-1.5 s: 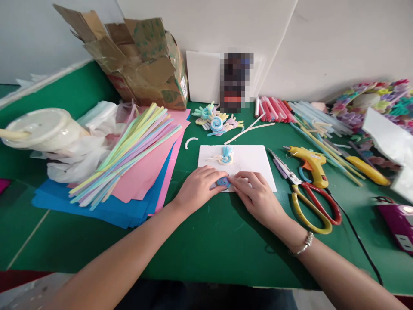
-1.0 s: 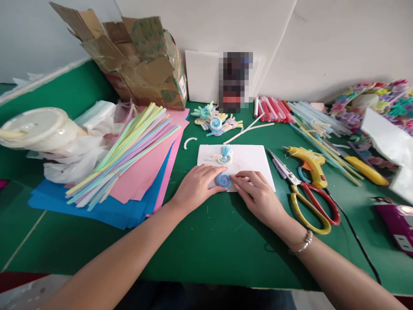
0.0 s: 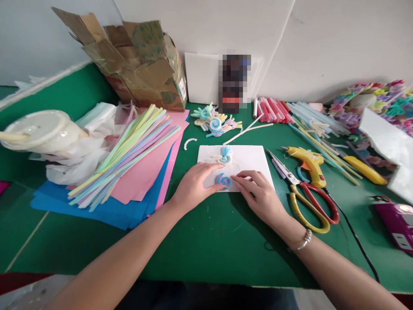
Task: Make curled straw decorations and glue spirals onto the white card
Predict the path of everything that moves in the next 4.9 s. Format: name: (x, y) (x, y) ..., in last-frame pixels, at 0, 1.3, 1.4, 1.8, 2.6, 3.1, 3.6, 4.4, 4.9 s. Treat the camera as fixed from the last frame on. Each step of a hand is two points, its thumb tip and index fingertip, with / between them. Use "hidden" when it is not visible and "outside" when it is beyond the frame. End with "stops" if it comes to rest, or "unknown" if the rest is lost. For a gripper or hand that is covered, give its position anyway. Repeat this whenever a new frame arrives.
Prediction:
left hand: (223, 182)/(224, 167) (228, 161)/(222, 155) (227, 162)/(222, 155) (222, 164)/(219, 156) (221, 168)/(214, 162) (219, 168)/(215, 162) (215, 168)/(213, 164) (212, 147)/(215, 146) (219, 155)/(221, 154)
right hand: (239, 184)/(229, 178) (232, 161)/(230, 158) (232, 160)/(230, 158) (232, 161)/(227, 160) (227, 160)/(224, 162) (227, 160)/(224, 164) (225, 161)/(223, 165) (234, 153)/(232, 159) (231, 157)/(228, 159)

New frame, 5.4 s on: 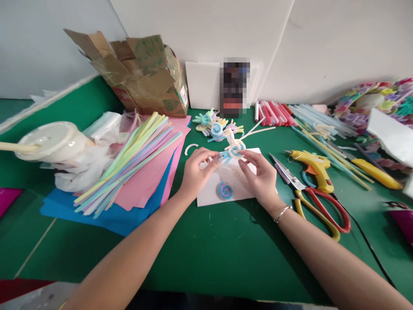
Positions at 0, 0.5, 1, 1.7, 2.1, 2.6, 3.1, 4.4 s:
blue and cream curled straw decoration: (232, 152) (228, 159) (231, 159) (235, 155) (228, 161) stops
left hand: (220, 156)/(219, 159) (223, 162)/(224, 162) (221, 160)/(223, 160) (176, 138)/(180, 147) (214, 156)/(219, 151) (224, 163)/(227, 164) stops
right hand: (240, 162)/(236, 154) (237, 162)/(234, 159) (237, 160)/(237, 164) (241, 156)/(240, 162) (235, 161)/(236, 167) (230, 166)/(234, 173) stops

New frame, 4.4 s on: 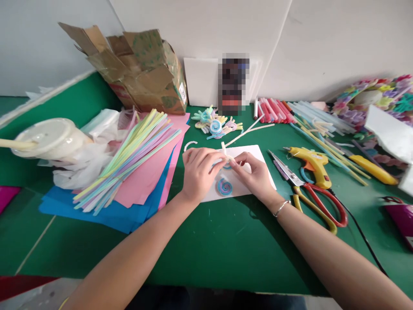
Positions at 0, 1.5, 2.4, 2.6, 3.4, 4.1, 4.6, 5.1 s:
blue and cream curled straw decoration: (226, 159) (228, 161) (224, 163) (228, 161) (236, 149) (228, 150) stops
left hand: (226, 159)/(224, 159) (220, 155)/(218, 160) (223, 158)/(221, 162) (224, 159)/(222, 163) (218, 155)/(212, 166) (221, 158)/(221, 159) (219, 154)/(220, 160) (221, 158)/(221, 158)
right hand: (230, 162)/(233, 167) (234, 159)/(234, 164) (229, 164)/(231, 169) (233, 159)/(234, 165) (242, 155)/(241, 153) (237, 159)/(237, 154) (230, 161)/(231, 165) (231, 160)/(231, 164)

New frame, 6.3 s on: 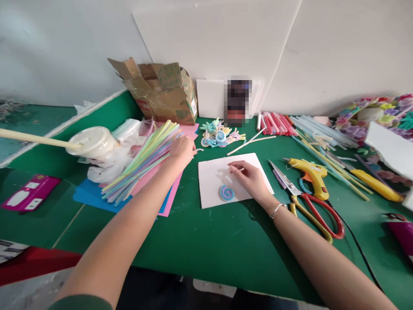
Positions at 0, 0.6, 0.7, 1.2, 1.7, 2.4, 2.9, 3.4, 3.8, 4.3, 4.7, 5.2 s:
small curved white straw offcut: (199, 150) (188, 164) (202, 173) hidden hidden hidden hidden hidden hidden hidden hidden hidden
long lilac straw: hidden hidden hidden hidden hidden hidden hidden hidden (165, 165) (217, 161) (270, 177) (265, 182)
long light blue straw: hidden hidden hidden hidden hidden (161, 159) (163, 164) (163, 169) stops
left hand: (196, 152)/(196, 153) (190, 168)/(190, 166) (201, 176)/(200, 174) (223, 185)/(224, 183) (229, 199)/(226, 185) (157, 171)/(159, 164) (153, 167)/(156, 166) (148, 166)/(152, 164) (148, 170)/(153, 168) (148, 170)/(153, 167) (142, 166)/(139, 158) (136, 164)/(140, 160)
right hand: (230, 167)/(228, 168) (232, 166)/(228, 167) (231, 170)/(226, 168) (260, 166)/(261, 167) (304, 160)/(321, 148) (242, 185)/(240, 170) (245, 176)/(240, 170) (210, 180)/(204, 179) (159, 155)/(159, 164) (234, 142)/(226, 153) (285, 161)/(276, 170) (285, 161)/(279, 171)

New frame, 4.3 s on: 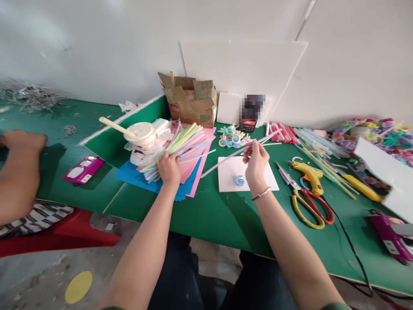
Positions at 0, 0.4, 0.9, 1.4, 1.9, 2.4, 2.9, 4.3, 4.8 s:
long lilac straw: (240, 152) (279, 168) (274, 172) (270, 171) (268, 165) (274, 164) (279, 163) (248, 167) (248, 166)
left hand: (177, 159)/(181, 157) (173, 155)/(171, 149) (169, 153)/(172, 151) (174, 154)/(174, 149) (230, 172)/(235, 172) (231, 172)/(234, 174) (231, 170)/(233, 171) (210, 167)/(212, 167) (197, 146)/(201, 147)
right hand: (254, 139)/(246, 148) (290, 156)/(283, 164) (290, 156)/(285, 165) (284, 157)/(278, 165) (284, 156)/(276, 162) (266, 162)/(259, 166) (268, 160)/(259, 164) (286, 158)/(290, 165) (285, 159)/(287, 159)

